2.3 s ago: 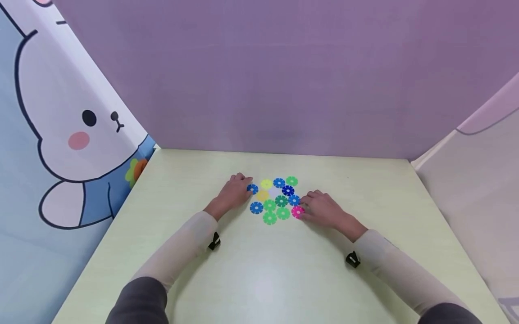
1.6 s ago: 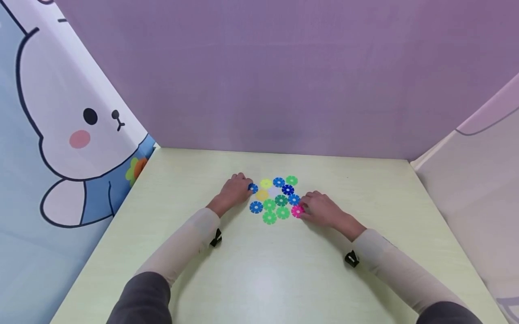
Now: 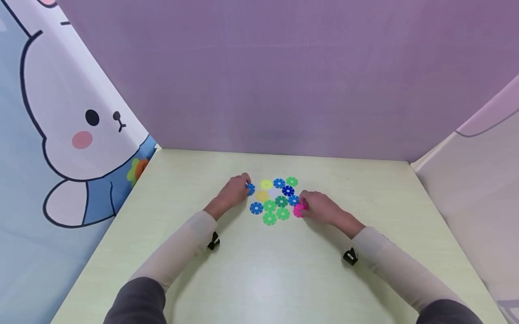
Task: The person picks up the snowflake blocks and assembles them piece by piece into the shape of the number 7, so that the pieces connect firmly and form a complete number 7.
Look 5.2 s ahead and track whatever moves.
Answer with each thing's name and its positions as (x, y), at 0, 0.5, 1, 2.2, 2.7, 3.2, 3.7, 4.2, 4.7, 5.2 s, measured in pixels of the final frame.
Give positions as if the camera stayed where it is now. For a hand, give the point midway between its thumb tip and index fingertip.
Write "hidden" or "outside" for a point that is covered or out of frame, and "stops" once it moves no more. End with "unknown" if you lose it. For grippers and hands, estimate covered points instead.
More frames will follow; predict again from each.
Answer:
blue snowflake block: (250, 189) (258, 191) (270, 188) (276, 193) (277, 194) (277, 194) (277, 194) (275, 192) (274, 188) (271, 186)
pink snowflake block: (299, 210) (299, 199) (294, 188) (288, 192) (287, 193) (287, 192) (286, 191) (285, 189) (285, 186) (282, 185)
left hand: (248, 186) (255, 187) (267, 187) (274, 190) (274, 191) (273, 190) (274, 189) (273, 188) (272, 186) (269, 185)
right hand: (299, 210) (299, 201) (296, 192) (286, 196) (285, 196) (284, 196) (283, 195) (283, 195) (287, 191) (293, 189)

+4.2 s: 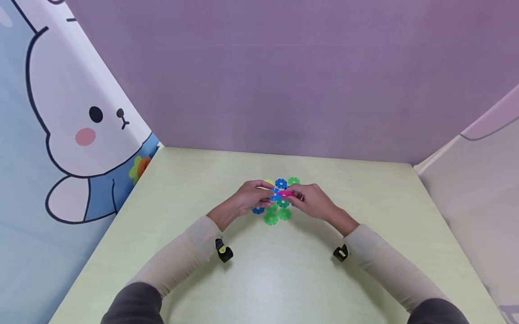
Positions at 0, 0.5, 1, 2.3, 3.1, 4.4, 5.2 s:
blue snowflake block: (276, 195) (275, 192) (272, 189) (267, 190) (265, 193) stops
pink snowflake block: (285, 193) (286, 191) (283, 189) (278, 189) (276, 193) stops
right hand: (284, 199) (288, 195) (294, 194) (297, 200) (297, 198) (291, 192) (287, 194)

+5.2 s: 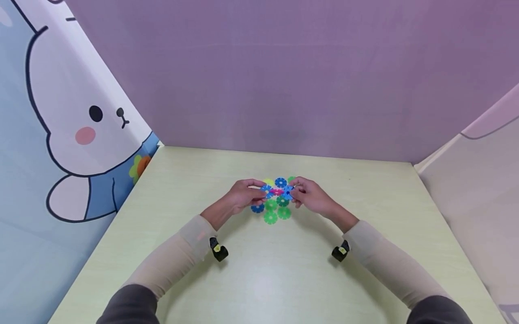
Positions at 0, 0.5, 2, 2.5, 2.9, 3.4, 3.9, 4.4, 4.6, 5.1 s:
right hand: (288, 190) (288, 189) (288, 188) (294, 179) (296, 173) (292, 175) (292, 177) (292, 179) stops

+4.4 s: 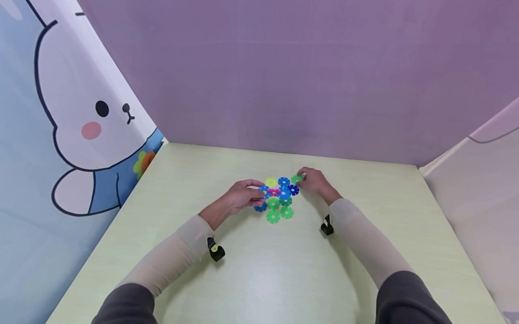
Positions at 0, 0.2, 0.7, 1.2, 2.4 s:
light green snowflake block: (297, 179) (297, 178) (300, 178) (301, 180) (297, 190)
right hand: (295, 179) (296, 179) (299, 178) (300, 181) (296, 194)

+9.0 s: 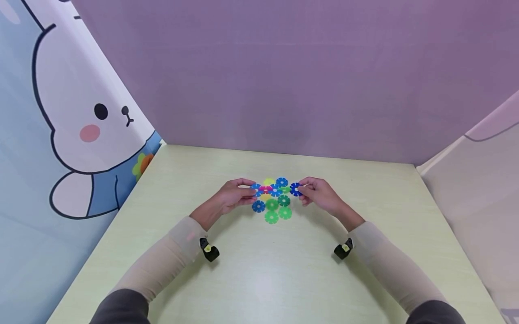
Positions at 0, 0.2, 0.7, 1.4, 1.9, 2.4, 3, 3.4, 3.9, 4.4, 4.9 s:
blue snowflake block: (256, 190) (256, 189) (257, 191) (257, 191) (257, 196) (258, 200) (253, 205) (255, 213) (256, 221) (253, 224) (247, 223)
pink snowflake block: (265, 189) (266, 189) (266, 191) (266, 190) (266, 194) (266, 198) (262, 200) (263, 207) (265, 211) (259, 214) (251, 213)
blue snowflake block: (275, 190) (276, 189) (276, 192) (276, 191) (276, 193) (276, 195) (272, 197) (273, 202) (273, 207) (266, 208) (255, 207)
light green snowflake block: (285, 189) (285, 189) (286, 191) (285, 190) (286, 191) (286, 192) (281, 193) (281, 195) (279, 198) (271, 199) (259, 198)
dark blue snowflake block: (295, 189) (294, 189) (295, 192) (294, 190) (294, 191) (294, 190) (290, 191) (288, 192) (285, 195) (276, 194) (263, 192)
left hand: (255, 188) (255, 188) (255, 189) (256, 190) (258, 196) (257, 190) (273, 184) (282, 188) (280, 192) (273, 192) (261, 190)
right hand: (296, 189) (295, 189) (295, 191) (293, 191) (294, 191) (294, 190) (289, 190) (287, 189) (283, 192) (283, 191) (282, 207)

